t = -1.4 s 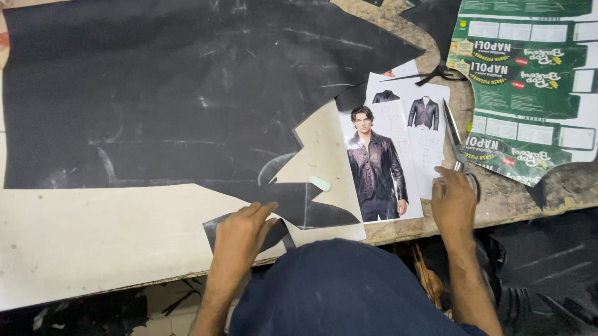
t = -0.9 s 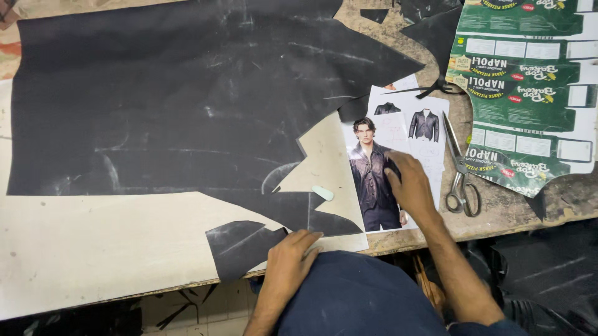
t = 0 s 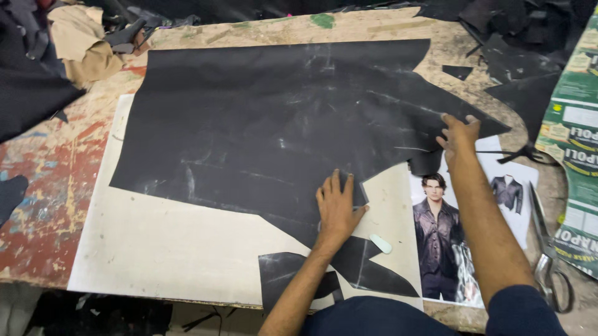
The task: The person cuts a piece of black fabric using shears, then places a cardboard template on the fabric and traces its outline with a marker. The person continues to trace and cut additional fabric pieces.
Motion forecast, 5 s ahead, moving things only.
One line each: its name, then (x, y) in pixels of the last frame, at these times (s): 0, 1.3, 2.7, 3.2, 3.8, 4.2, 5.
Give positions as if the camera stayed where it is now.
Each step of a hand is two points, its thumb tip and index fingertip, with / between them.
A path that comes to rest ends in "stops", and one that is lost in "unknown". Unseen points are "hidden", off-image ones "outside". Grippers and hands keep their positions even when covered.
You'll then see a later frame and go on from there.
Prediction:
large black leather sheet: (280, 126) (225, 121) (215, 129) (228, 132) (258, 119) (260, 117) (259, 122)
green printed cardboard template: (575, 140) (575, 140) (575, 140) (575, 140) outside outside outside
bunch of black leather scraps: hidden (392, 112) (426, 54) (448, 74) stops
left hand: (367, 208)/(349, 175) (238, 125)/(233, 124) (249, 138)/(245, 142) (253, 141)/(246, 146) (270, 136)/(266, 147) (267, 136)/(264, 146) (283, 122)/(278, 137)
right hand: (443, 117)/(466, 115) (348, 165)/(337, 142) (425, 68)/(438, 58) (419, 230)/(446, 203) outside outside outside

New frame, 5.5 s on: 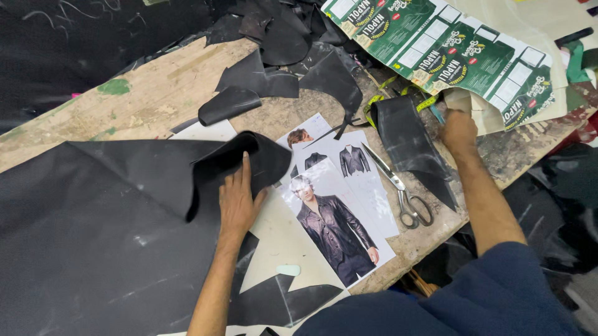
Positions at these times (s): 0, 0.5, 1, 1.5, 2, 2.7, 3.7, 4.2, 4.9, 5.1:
large black leather sheet: (117, 238) (127, 224) (130, 218) (115, 228) stops
teal utility knife: (437, 114) (465, 154) (478, 256) (371, 274) outside outside outside outside outside outside
left hand: (267, 189)/(245, 163) (235, 185)/(249, 168) (213, 173)/(215, 151) outside outside (193, 279)/(192, 247) outside outside outside outside
right hand: (444, 129)/(449, 120) (467, 158)/(470, 151) (481, 247)/(478, 238) (371, 284)/(366, 278) outside outside outside outside outside outside

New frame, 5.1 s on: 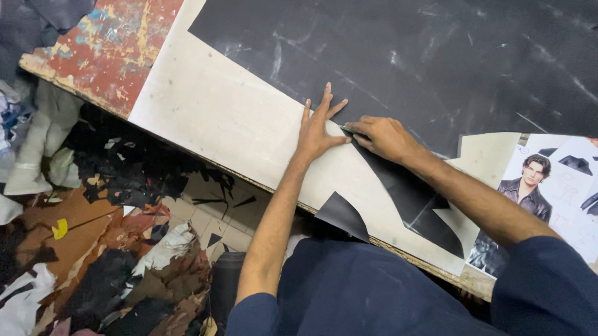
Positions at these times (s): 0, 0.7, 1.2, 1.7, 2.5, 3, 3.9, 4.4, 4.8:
teal utility knife: (355, 132) (355, 132) (379, 146) (414, 167) (389, 131) (289, 74) (331, 107) (437, 177) (471, 231)
left hand: (353, 141)/(328, 83) (352, 138)/(333, 88) (352, 133)/(332, 85) (345, 122)/(331, 81) (275, 64)/(284, 49) (268, 57)/(275, 44) (266, 63)/(278, 52) (276, 84)/(276, 65) (357, 156)/(354, 150)
right hand: (356, 139)/(347, 124) (357, 139)/(349, 128) (384, 155)/(373, 141) (430, 178)/(412, 164) (389, 140)/(383, 121) (295, 81)/(284, 68) (336, 115)/(324, 102) (436, 192)/(434, 173) (467, 237)/(473, 223)

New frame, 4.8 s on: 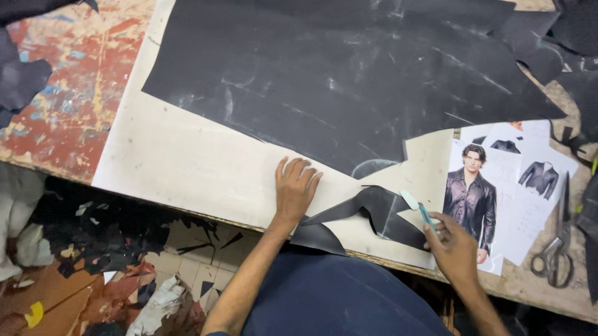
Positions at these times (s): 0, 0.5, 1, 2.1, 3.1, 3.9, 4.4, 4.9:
teal utility knife: (429, 221) (373, 207) (364, 162) (377, 158) (357, 175) (269, 74) (245, 55) (250, 56)
left hand: (318, 174)/(314, 169) (370, 143)/(391, 155) (398, 127)/(402, 147) (407, 148)/(421, 151) (385, 139)/(411, 117) (220, 70)/(215, 38) (227, 69)/(223, 25) (233, 62)/(217, 5)
right hand: (426, 228)/(430, 214) (371, 197)/(382, 183) (371, 152)/(386, 150) (382, 151)/(400, 154) (349, 183)/(361, 173) (259, 73)/(257, 66) (236, 51)/(231, 47) (239, 52)/(234, 47)

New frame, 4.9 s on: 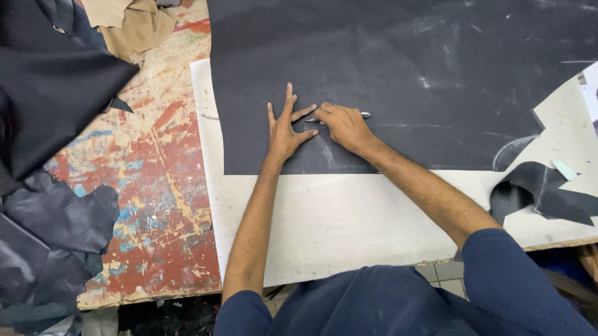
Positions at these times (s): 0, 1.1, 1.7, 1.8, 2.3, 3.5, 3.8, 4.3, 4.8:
teal utility knife: (338, 118) (345, 115) (412, 117) (420, 117) (462, 122) (549, 156) (494, 162) (327, 129) (328, 131)
left hand: (320, 131)/(288, 84) (321, 129)/(292, 83) (324, 129)/(297, 81) (324, 129)/(297, 81) (322, 130)/(297, 84) (324, 124)/(304, 83) (312, 126)/(305, 82) (305, 134)/(327, 107) (307, 135)/(326, 119)
right hand: (325, 119)/(317, 115) (329, 121)/(326, 117) (396, 120)/(387, 117) (405, 121)/(397, 117) (447, 125)/(438, 119) (557, 167)/(553, 154) (500, 182)/(493, 164) (326, 134)/(322, 120) (327, 135)/(321, 124)

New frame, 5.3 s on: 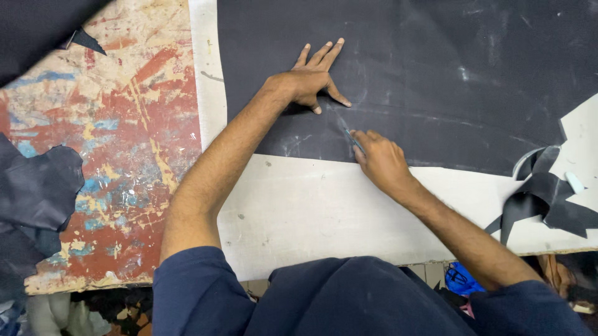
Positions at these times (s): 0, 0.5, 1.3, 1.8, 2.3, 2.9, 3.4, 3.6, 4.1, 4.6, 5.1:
teal utility knife: (355, 141) (374, 200) (476, 175) outside outside outside outside outside outside outside outside
long curved black leather panel: hidden hidden (419, 143) (575, 205) (542, 206) (561, 182) outside outside outside outside (474, 152)
left hand: (317, 115)/(345, 103) (319, 111)/(346, 100) (361, 130)/(386, 78) (442, 190)/(446, 183) (439, 184)/(435, 181) (481, 168)/(476, 161) unknown
right hand: (356, 149)/(354, 133) (373, 207)/(370, 193) (483, 178)/(486, 175) outside outside outside outside outside outside outside outside

